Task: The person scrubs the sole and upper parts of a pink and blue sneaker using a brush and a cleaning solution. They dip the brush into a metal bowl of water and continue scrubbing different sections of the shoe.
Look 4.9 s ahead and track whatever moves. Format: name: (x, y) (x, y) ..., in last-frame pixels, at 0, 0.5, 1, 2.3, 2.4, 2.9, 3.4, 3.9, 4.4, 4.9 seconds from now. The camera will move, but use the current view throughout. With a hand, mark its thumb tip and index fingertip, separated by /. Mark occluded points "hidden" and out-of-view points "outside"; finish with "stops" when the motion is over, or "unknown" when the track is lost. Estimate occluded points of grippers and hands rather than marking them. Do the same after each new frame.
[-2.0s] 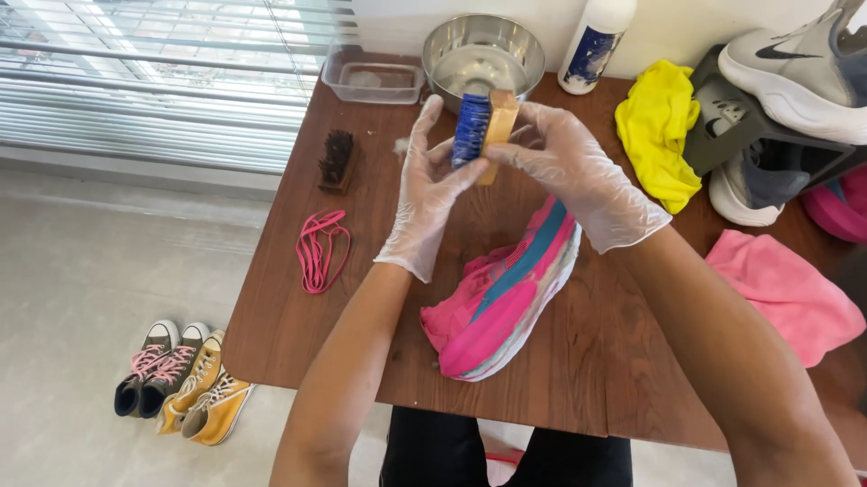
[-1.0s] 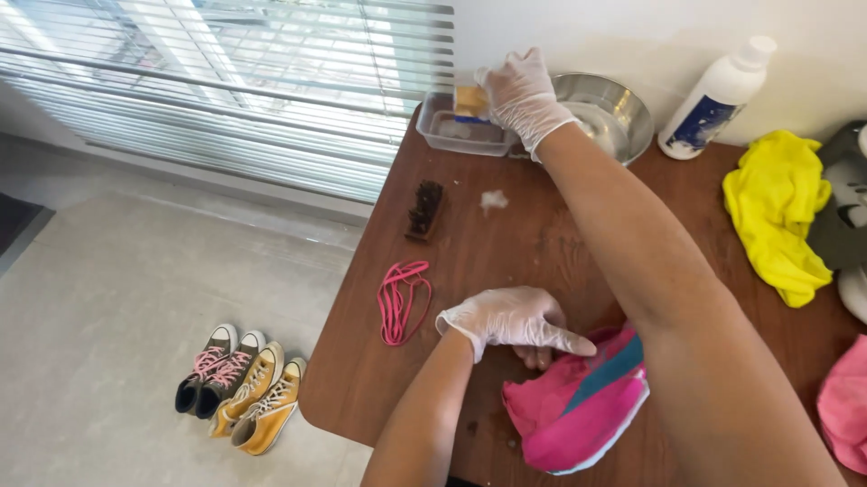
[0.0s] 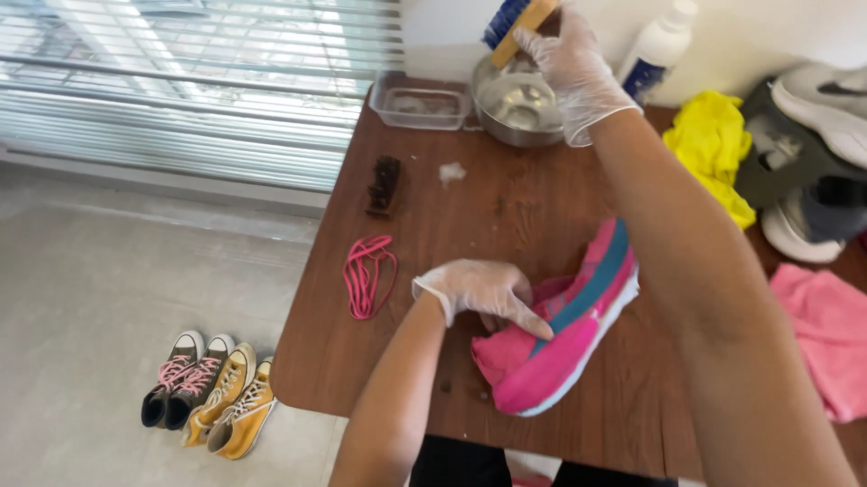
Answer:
wooden brush with blue bristles: (516, 27) (703, 207) (636, 266) (611, 304) (597, 326) (602, 310) (615, 288) (602, 290) (607, 269) (671, 226)
pink and blue sneaker: (562, 325) (579, 317) (580, 309) (573, 305) (577, 304) (568, 303) (564, 298) (570, 303) (573, 303) (590, 309)
left hand: (550, 336)/(531, 328) (567, 301)/(571, 299) (566, 306)/(560, 311) (590, 308)/(594, 310) (599, 308)/(603, 314) (587, 306)/(596, 300) (583, 302)/(584, 291) (590, 299)/(586, 297) (588, 287)/(583, 277) (604, 279)/(605, 268)
right hand: (514, 30)/(527, 20) (705, 229)/(715, 196) (645, 279)/(637, 259) (594, 351)/(580, 306) (587, 381)/(570, 342) (580, 363)/(568, 311) (596, 341)/(580, 290) (574, 333)/(569, 283) (583, 308)/(573, 268) (637, 251)/(636, 213)

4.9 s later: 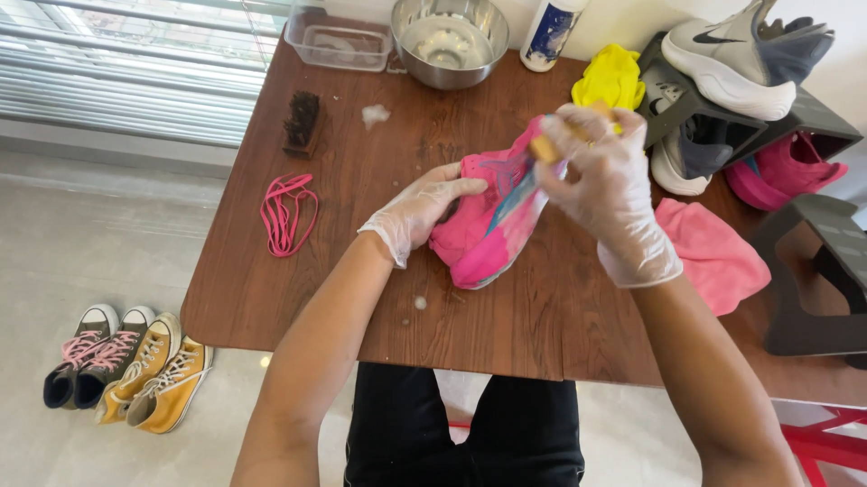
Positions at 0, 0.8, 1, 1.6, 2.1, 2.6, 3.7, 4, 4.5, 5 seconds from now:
wooden brush with blue bristles: (569, 138) (575, 135) (508, 208) (577, 152) (568, 172) (563, 184) (561, 222) (553, 223) (511, 266) (538, 245)
pink and blue sneaker: (496, 214) (501, 207) (497, 203) (505, 205) (508, 198) (507, 200) (504, 190) (494, 182) (501, 185) (502, 190)
left hand: (507, 183)/(510, 175) (500, 185)/(505, 173) (485, 188)/(489, 178) (510, 188)/(512, 179) (515, 183)/(521, 172) (514, 178)/(518, 176) (505, 204)/(480, 221) (502, 183)/(480, 195) (509, 211)/(489, 230) (495, 215)/(475, 236)
right hand: (542, 166)/(539, 125) (549, 170)/(548, 124) (494, 255)/(479, 220) (553, 179)/(543, 143) (549, 214)/(543, 169) (538, 219)/(546, 166) (541, 253)/(562, 200) (524, 267)/(540, 209) (485, 303)/(485, 266) (492, 293)/(488, 304)

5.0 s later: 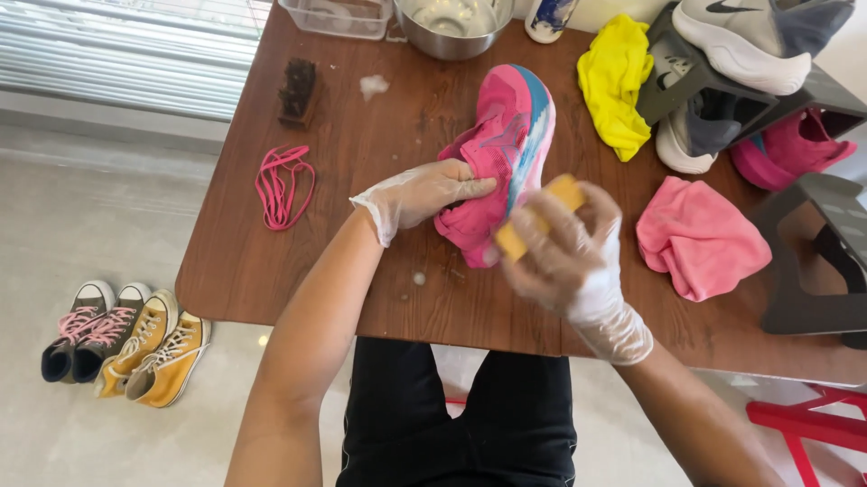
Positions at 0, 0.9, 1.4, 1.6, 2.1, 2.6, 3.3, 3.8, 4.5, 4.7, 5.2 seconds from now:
wooden brush with blue bristles: (536, 219) (546, 209) (532, 204) (487, 264) (528, 206) (513, 199) (566, 176) (608, 177) (533, 219) (573, 195) (540, 216)
pink and blue sneaker: (501, 162) (495, 160) (497, 159) (495, 167) (490, 192) (484, 194) (466, 211) (461, 199) (460, 191) stops
left hand: (494, 188)/(472, 210) (496, 184)/(477, 212) (494, 182)/(471, 208) (498, 197)/(459, 217) (518, 183)/(524, 174) (506, 164)/(524, 158) (478, 205)/(500, 195) (468, 209)/(447, 211) (454, 193)/(444, 200) (458, 195)/(441, 201) (460, 207)/(451, 212)
right hand: (489, 268)/(485, 278) (507, 237)/(510, 239) (496, 241)/(507, 203) (469, 310)/(465, 279) (502, 257)/(512, 207) (487, 247)/(498, 200) (536, 221)/(559, 173) (573, 215)/(612, 170) (498, 261)/(546, 213) (534, 224)/(588, 205) (504, 247)/(558, 235)

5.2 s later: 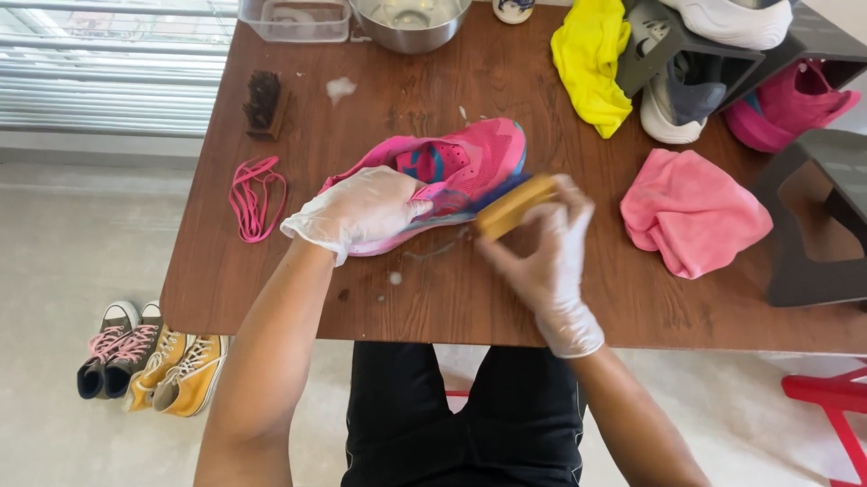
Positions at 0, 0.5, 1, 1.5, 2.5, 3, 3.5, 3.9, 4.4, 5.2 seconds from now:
wooden brush with blue bristles: (512, 206) (493, 222) (648, 162) (509, 200) (521, 167) (479, 209) (567, 177) (580, 210) (529, 277) (467, 283)
pink and blue sneaker: (429, 185) (429, 181) (409, 177) (412, 205) (409, 213) (409, 211) (392, 195) (449, 180) (486, 219) (385, 184)
left hand: (427, 204)/(424, 209) (427, 200)/(422, 204) (396, 160)/(358, 185) (409, 186)/(395, 215) (403, 199)/(407, 203) (411, 195)/(408, 207) (383, 171)/(405, 177) (400, 157)/(418, 152) (438, 191)/(472, 195) (376, 231)/(381, 208)
right hand: (480, 240)/(531, 224) (470, 265)/(518, 244) (620, 194)/(673, 187) (485, 230)/(524, 213) (498, 210)/(500, 158) (443, 240)/(442, 204) (545, 191)/(575, 152) (586, 216)/(606, 178) (501, 296)/(517, 262) (452, 309)/(447, 260)

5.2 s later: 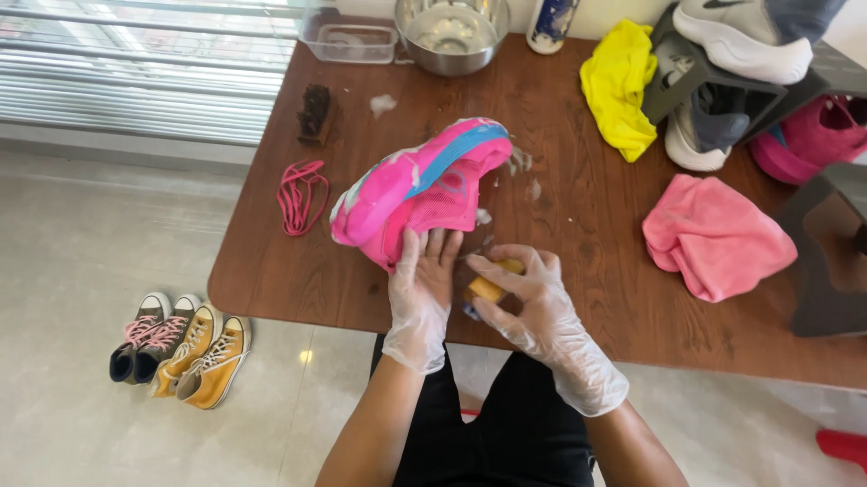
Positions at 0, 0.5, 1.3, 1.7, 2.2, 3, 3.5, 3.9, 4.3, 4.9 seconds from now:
wooden brush with blue bristles: (490, 284) (561, 242) (544, 193) (465, 174) (401, 209) (504, 127) (496, 123) (499, 126) (466, 138) (448, 153)
pink and blue sneaker: (421, 187) (427, 196) (425, 193) (429, 208) (436, 189) (439, 204) (438, 205) (434, 206) (432, 206) (434, 194)
left hand: (410, 229)/(415, 209) (439, 216)/(426, 195) (418, 214)/(407, 203) (438, 224)/(434, 214) (448, 222)/(449, 214) (448, 224)/(449, 217) (451, 224)/(449, 212) (445, 226)/(444, 213) (448, 226)/(442, 213) (459, 231)/(461, 232)
right hand: (475, 308)/(473, 261) (554, 255)/(559, 217) (528, 219)/(549, 175) (435, 201)/(448, 161) (379, 251)/(379, 215) (473, 151)/(478, 114) (466, 147)/(467, 111) (472, 153)/(471, 111) (440, 168)/(434, 131) (425, 183)/(422, 145)

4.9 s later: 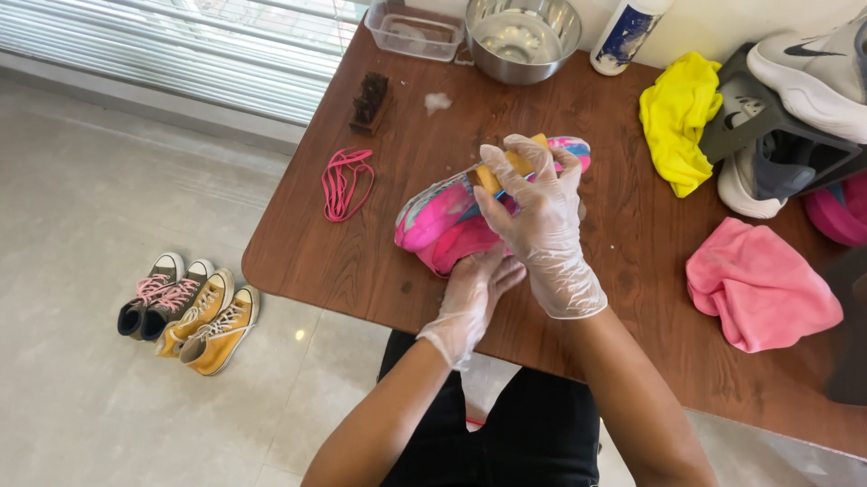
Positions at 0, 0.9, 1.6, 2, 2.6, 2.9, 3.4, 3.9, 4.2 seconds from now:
wooden brush with blue bristles: (511, 165) (464, 208) (455, 192) (487, 171) (472, 172) (490, 141) (450, 169) (439, 167) (429, 179)
pink and blue sneaker: (484, 203) (489, 193) (485, 189) (496, 177) (496, 168) (494, 168) (496, 165) (497, 170) (497, 172)
left hand: (504, 244)/(504, 245) (439, 235)/(379, 178) (452, 229)/(375, 173) (474, 205)/(454, 194) (461, 207)/(453, 211) (464, 205)/(456, 218) (459, 200)/(450, 213) (460, 212)/(450, 213) (462, 208)/(449, 215)
right hand: (480, 192)/(486, 153) (441, 249)/(439, 214) (422, 230)/(430, 182) (471, 202)/(492, 149) (441, 209)/(455, 157) (463, 161)/(473, 115) (423, 212)/(421, 161) (412, 214)/(411, 176) (404, 232)/(396, 191)

